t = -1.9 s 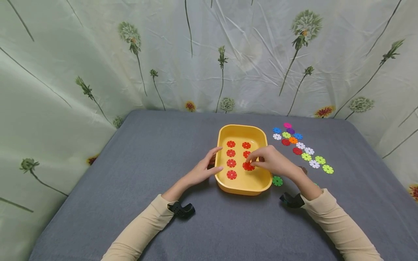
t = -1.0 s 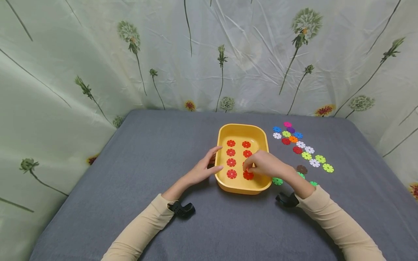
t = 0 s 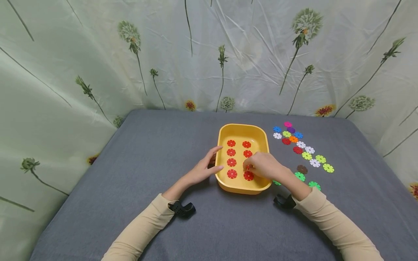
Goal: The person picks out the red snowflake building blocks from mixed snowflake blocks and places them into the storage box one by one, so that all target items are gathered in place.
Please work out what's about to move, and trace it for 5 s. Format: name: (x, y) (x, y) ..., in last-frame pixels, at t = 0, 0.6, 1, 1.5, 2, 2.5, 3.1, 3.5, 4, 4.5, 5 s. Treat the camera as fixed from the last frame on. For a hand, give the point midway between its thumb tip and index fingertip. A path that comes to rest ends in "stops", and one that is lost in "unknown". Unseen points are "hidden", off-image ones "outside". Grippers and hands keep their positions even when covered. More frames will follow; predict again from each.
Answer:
right hand: (246, 172) (245, 171) (246, 166) (250, 159) (258, 153) (263, 148) (271, 143) (274, 141) (281, 137) (285, 136) (288, 138)

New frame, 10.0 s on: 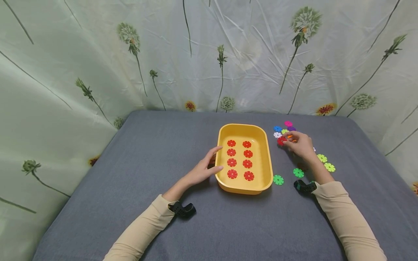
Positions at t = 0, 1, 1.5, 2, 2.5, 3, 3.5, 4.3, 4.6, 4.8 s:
red snowflake block: (281, 141) (280, 137) (276, 137) (271, 137) (266, 140) (261, 143) (256, 146) (249, 153) (246, 161) (244, 163)
right hand: (284, 140) (282, 137) (277, 136) (273, 137) (266, 139) (261, 142) (256, 145) (250, 153) (245, 159) (244, 162)

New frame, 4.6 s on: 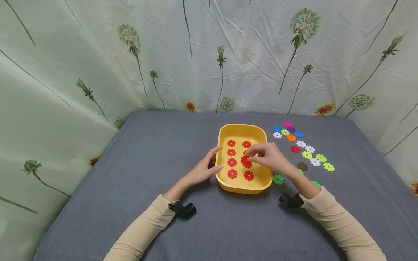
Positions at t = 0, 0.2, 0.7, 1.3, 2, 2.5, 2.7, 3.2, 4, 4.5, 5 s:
red snowflake block: (246, 160) (244, 163) (239, 170) (236, 178) (234, 181) stops
right hand: (245, 159) (244, 162) (238, 169) (233, 177) (231, 180) (229, 180) (229, 180) (230, 176) (245, 160) (257, 154) (268, 148)

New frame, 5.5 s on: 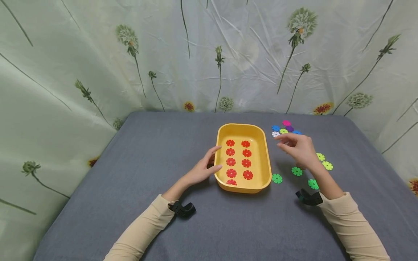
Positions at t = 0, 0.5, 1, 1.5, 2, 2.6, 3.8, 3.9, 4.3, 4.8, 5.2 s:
right hand: (276, 143) (284, 141) (288, 141) (293, 144) (296, 146) (294, 148) (293, 146) (293, 146) (292, 145) stops

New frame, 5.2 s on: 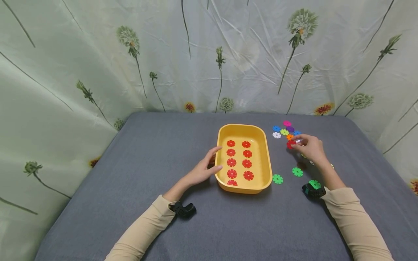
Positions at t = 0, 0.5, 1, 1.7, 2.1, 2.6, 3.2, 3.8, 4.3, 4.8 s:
red snowflake block: (291, 144) (290, 144) (289, 143) (284, 141) (282, 141) (278, 142) (273, 145) (266, 150) (261, 154) (258, 157)
right hand: (292, 143) (291, 143) (290, 142) (285, 140) (282, 140) (279, 141) (271, 144) (266, 149) (261, 153) (258, 157)

